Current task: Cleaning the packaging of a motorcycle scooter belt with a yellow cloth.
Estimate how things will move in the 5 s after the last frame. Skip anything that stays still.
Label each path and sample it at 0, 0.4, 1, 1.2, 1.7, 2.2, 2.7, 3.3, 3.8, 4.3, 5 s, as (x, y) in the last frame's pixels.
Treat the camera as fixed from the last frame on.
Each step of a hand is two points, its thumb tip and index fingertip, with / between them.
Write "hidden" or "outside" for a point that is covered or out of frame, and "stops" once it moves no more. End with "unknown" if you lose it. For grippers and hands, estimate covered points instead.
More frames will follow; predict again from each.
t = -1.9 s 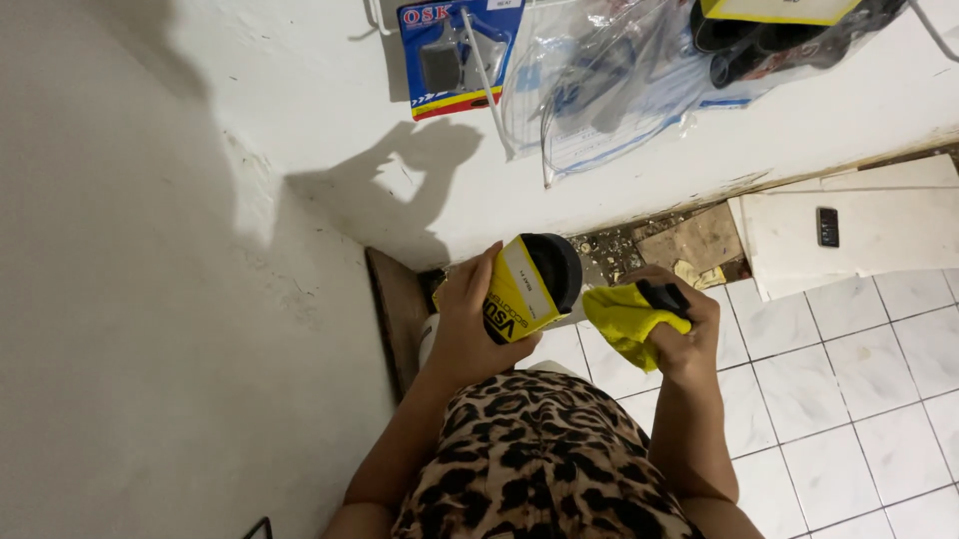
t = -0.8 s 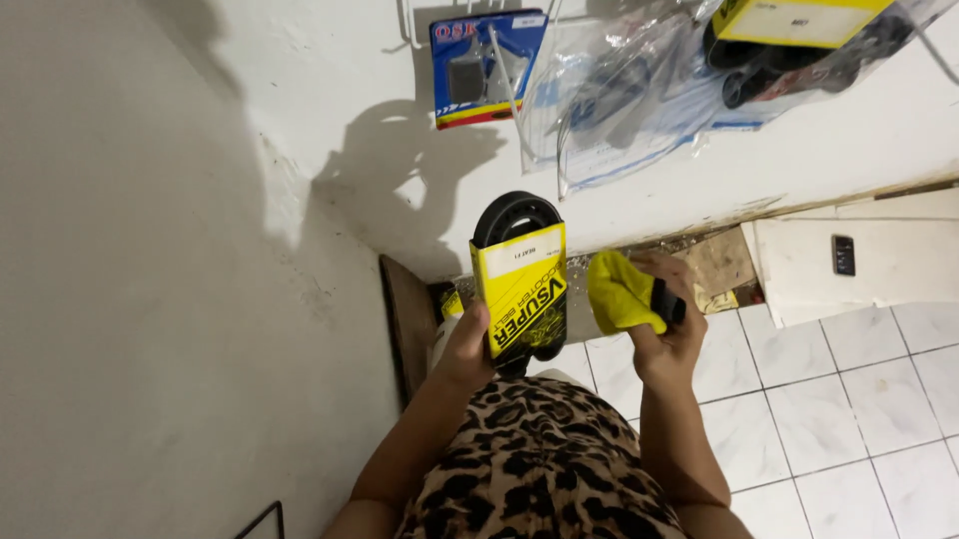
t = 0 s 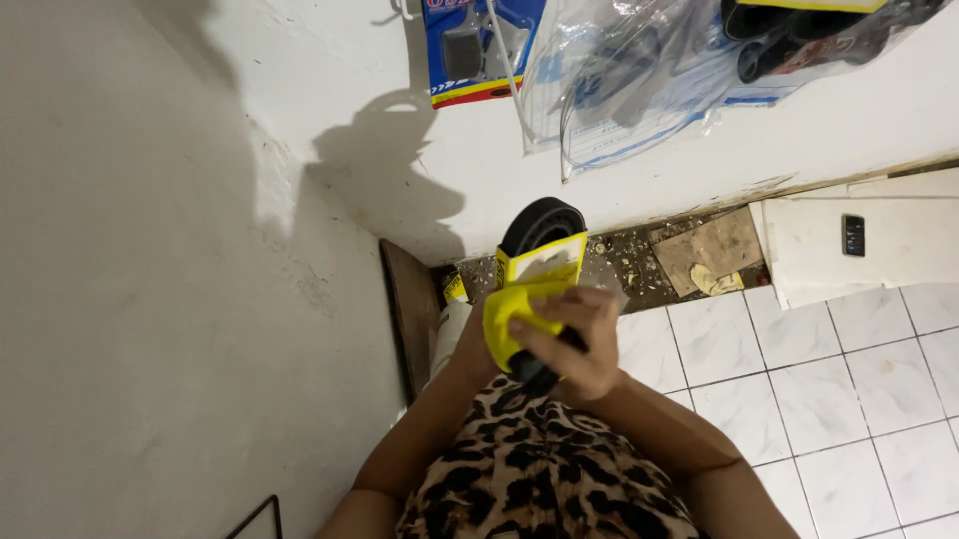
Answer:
scooter belt in yellow VSUPER sleeve: (539, 280) (541, 271) (527, 296) (511, 261) (525, 250) (530, 264) (516, 230) (494, 224) (498, 245) (516, 270) (532, 263)
yellow and dark grey cloth: (523, 329) (522, 315) (568, 259) (555, 289) (533, 305) (526, 335) (529, 282) (508, 290) (553, 227) (563, 249) (588, 226)
left hand: (486, 299)/(521, 300) (488, 298)/(526, 295) (493, 296)/(530, 292) (475, 273)/(510, 253) (474, 269)/(512, 257) (510, 303)/(499, 286) (493, 265)/(498, 236) (448, 250)/(490, 226) (496, 295)/(460, 252) (489, 291)/(522, 281) (499, 297)/(518, 271)
right hand: (514, 337)/(525, 320) (515, 319)/(518, 306) (556, 268)/(571, 231) (547, 301)/(560, 270) (535, 317)/(548, 279) (525, 351)/(530, 310) (531, 298)/(538, 263) (503, 290)/(508, 272) (542, 245)/(558, 216) (544, 272)/(557, 244) (570, 250)/(585, 220)

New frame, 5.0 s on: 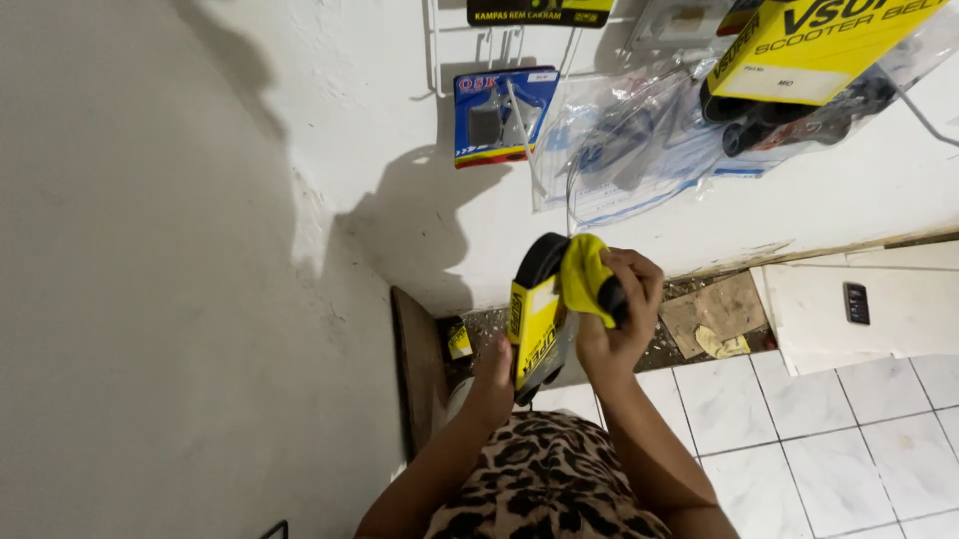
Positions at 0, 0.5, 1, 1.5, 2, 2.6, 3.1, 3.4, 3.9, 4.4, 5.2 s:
scooter belt in yellow VSUPER sleeve: (539, 319) (529, 307) (497, 309) (504, 309) (499, 326) (480, 310) (490, 297) (492, 310) (494, 318) (498, 315) (516, 330)
yellow and dark grey cloth: (592, 280) (547, 341) (502, 406) (527, 383) (556, 371) (565, 343) (547, 421) (595, 312) (575, 328) (559, 390) (616, 332)
left hand: (508, 351)/(526, 327) (502, 343)/(522, 325) (459, 339)/(508, 334) (463, 338)/(518, 328) (454, 358)/(500, 328) (444, 341)/(479, 301) (457, 333)/(505, 296) (451, 334)/(521, 297) (453, 352)/(507, 310) (471, 344)/(514, 310) (472, 336)/(531, 325)
right hand: (577, 302)/(590, 275) (531, 363)/(545, 329) (502, 402)/(509, 383) (519, 391)/(525, 367) (550, 387)/(553, 351) (558, 350)/(573, 329) (556, 420)/(568, 390) (586, 326)/(597, 297) (572, 346)/(582, 321) (544, 393)/(551, 365) (608, 344)/(621, 315)

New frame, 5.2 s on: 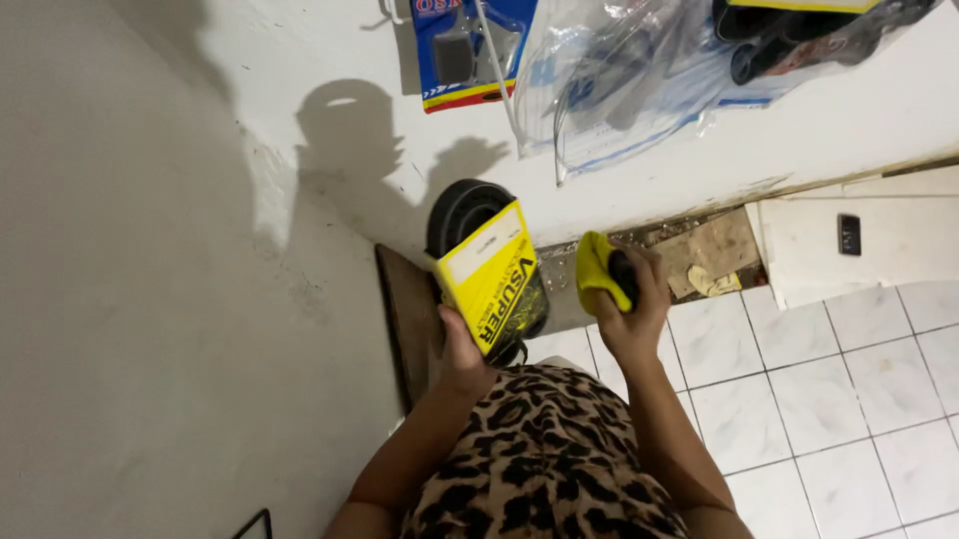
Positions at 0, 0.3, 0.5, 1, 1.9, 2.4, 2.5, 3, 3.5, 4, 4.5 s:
scooter belt in yellow VSUPER sleeve: (490, 273) (493, 265) (480, 268) (509, 287) (516, 280) (492, 291) (498, 302) (524, 291) (530, 290) (502, 271) (513, 291)
yellow and dark grey cloth: (602, 273) (531, 340) (586, 282) (605, 266) (541, 316) (544, 282) (584, 213) (600, 234) (560, 277) (605, 219) (638, 262)
left hand: (439, 280)/(507, 267) (482, 294)/(487, 270) (450, 278)/(488, 242) (456, 295)/(514, 280) (466, 306)/(507, 306) (452, 313)/(489, 310) (447, 333)/(487, 308) (473, 322)/(503, 316) (485, 310)/(518, 301) (449, 274)/(503, 250) (488, 285)/(515, 263)
right hand: (593, 285)/(608, 254) (534, 338)/(541, 333) (576, 294)/(586, 255) (588, 279)/(605, 247) (547, 319)/(554, 313) (538, 282)/(552, 275) (570, 233)/(607, 203) (587, 242)/(643, 213) (545, 294)/(575, 269) (597, 234)/(609, 204) (631, 272)/(648, 242)

